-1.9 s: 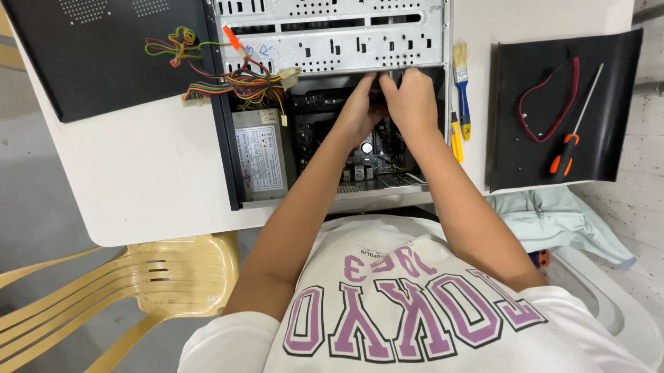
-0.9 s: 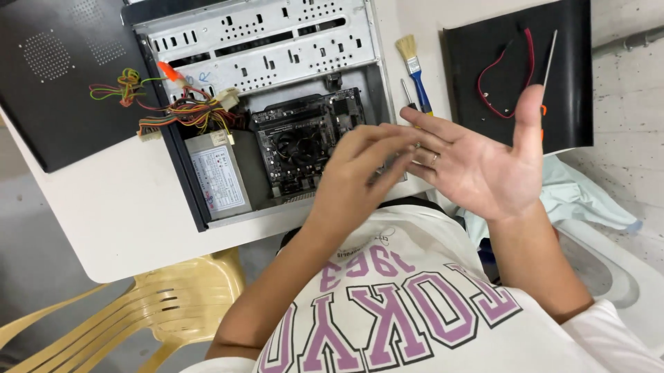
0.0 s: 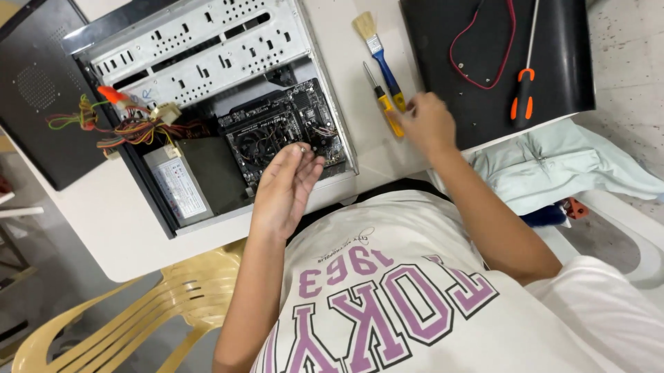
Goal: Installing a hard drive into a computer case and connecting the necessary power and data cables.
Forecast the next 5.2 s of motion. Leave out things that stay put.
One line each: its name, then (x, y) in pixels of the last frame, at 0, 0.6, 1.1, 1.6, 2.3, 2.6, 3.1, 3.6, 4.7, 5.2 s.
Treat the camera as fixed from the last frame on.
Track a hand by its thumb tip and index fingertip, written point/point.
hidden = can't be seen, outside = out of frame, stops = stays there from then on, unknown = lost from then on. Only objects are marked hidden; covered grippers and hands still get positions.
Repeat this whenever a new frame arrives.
orange and black screwdriver: (527, 68) (532, 69) (386, 150) (363, 154) (353, 167) (369, 122) (408, 27) (313, 41) (238, 42) (199, 14)
small silver screw: (305, 147) (294, 145) (200, 131) (161, 156) (193, 139) (210, 87) (210, 64) (209, 39) (169, 67) (155, 59)
slim black hard drive: (280, 76) (280, 76) (280, 76) (280, 76) (280, 76) (283, 81) (288, 89) stops
left hand: (297, 149)/(309, 145) (287, 147)/(294, 141) (188, 133)/(202, 130) (151, 156)/(169, 155) (184, 143)/(197, 137) (201, 93)/(219, 85) (267, 86)/(268, 85) (263, 77)/(266, 73) stops
right hand: (387, 111)/(410, 112) (518, 99)/(540, 80) (410, 161)/(413, 145) (382, 169)/(385, 148) (377, 190)/(380, 165) (417, 158)/(440, 139) (476, 76)/(466, 45) (341, 35)/(363, 17) (238, 31)/outside unknown

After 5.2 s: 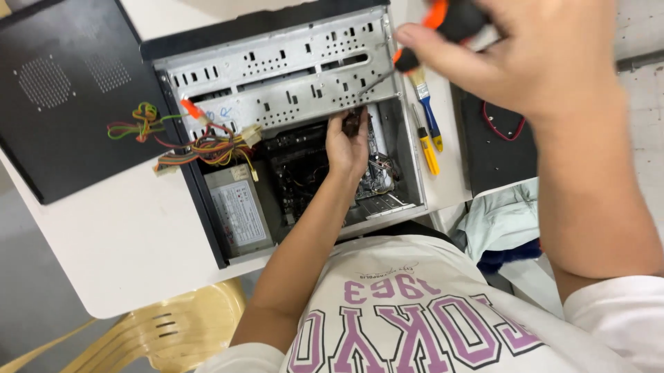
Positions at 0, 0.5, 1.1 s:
orange and black screwdriver: (409, 63) (392, 29) (417, 15)
small silver screw: (355, 95) (368, 88) (388, 73)

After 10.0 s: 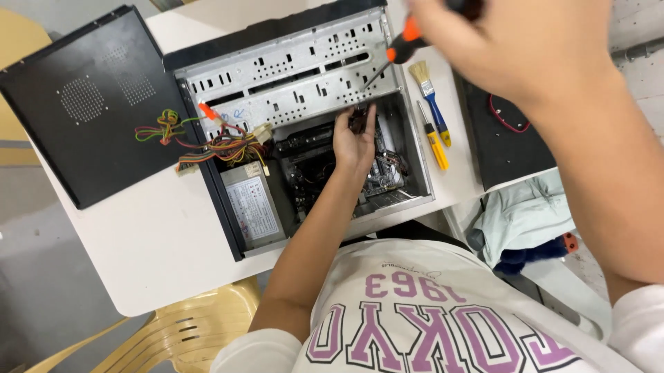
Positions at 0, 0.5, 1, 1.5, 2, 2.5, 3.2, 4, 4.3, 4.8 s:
orange and black screwdriver: (545, 106) (598, 122) (590, 128) (577, 83) (548, 107) stops
red SATA data cable: (514, 128) (514, 128) (514, 128) (514, 128) (540, 120) (551, 134) (506, 125) stops
multicolored power cables with orange connectors: (206, 120) (206, 120) (206, 120) (206, 120) (206, 120) (206, 120) (206, 120) (289, 126) (299, 151) (288, 169)
left hand: (350, 108)/(352, 104) (390, 164)/(380, 146) (404, 194)/(401, 184) (406, 192)/(400, 181) (407, 193)/(401, 184) (389, 194)/(390, 183) (222, 173)/(190, 161) (203, 191)/(193, 186) (279, 195)/(249, 166) (275, 195)/(279, 191)

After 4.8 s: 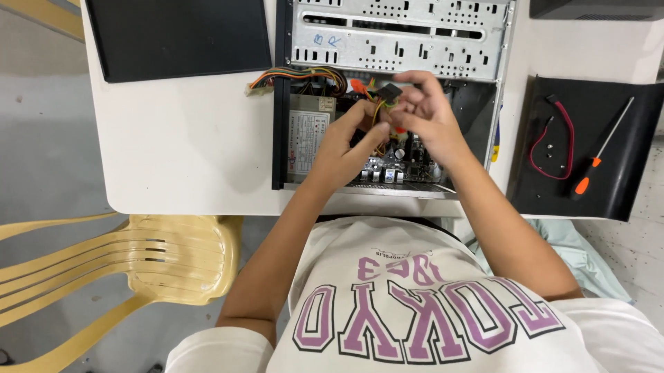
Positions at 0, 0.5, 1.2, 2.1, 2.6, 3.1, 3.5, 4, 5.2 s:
multicolored power cables with orange connectors: (382, 112) (393, 131) (401, 136) (421, 120) (423, 152) (405, 151) (404, 121) (432, 96) (440, 108)
left hand: (386, 125)/(389, 124) (368, 114)/(344, 108) (361, 106)/(378, 121) (451, 160)/(453, 152) (416, 164)/(416, 158) (384, 154)/(383, 132) (372, 125)/(380, 110) (420, 110)/(433, 90) (442, 102)/(434, 103)
right hand: (394, 114)/(401, 79) (443, 111)/(460, 97) (484, 127)/(464, 109) (453, 143)/(450, 132) (441, 171)/(448, 161) (446, 191)/(444, 191) (402, 148)/(412, 121) (448, 108)/(476, 73) (497, 129)/(494, 115)

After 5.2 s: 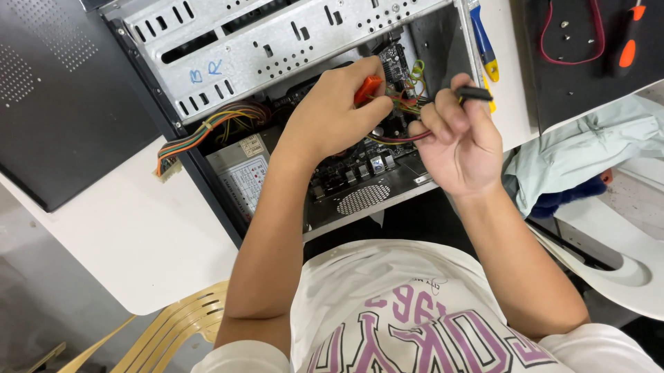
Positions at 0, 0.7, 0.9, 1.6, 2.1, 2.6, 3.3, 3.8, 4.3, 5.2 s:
multicolored power cables with orange connectors: (386, 98) (374, 97) (371, 98) (377, 103) (377, 104) (369, 107) (368, 105) (367, 103) (365, 106) (382, 107)
left hand: (381, 102)/(372, 105) (355, 80)/(348, 65) (354, 68)/(347, 52) (394, 64)/(392, 80) (416, 40)/(404, 66) (417, 47)/(412, 55) (418, 46)/(411, 76) (420, 45)/(410, 79) (415, 47)/(413, 62) (389, 152)/(365, 110)
right hand: (475, 97)/(462, 81) (422, 70)/(415, 55) (416, 71)/(408, 65) (403, 59)/(393, 62) (403, 55)/(395, 63) (403, 58)/(391, 65) (403, 54)/(393, 63) (404, 57)/(388, 56) (397, 60)/(391, 63) (589, 128)/(580, 116)

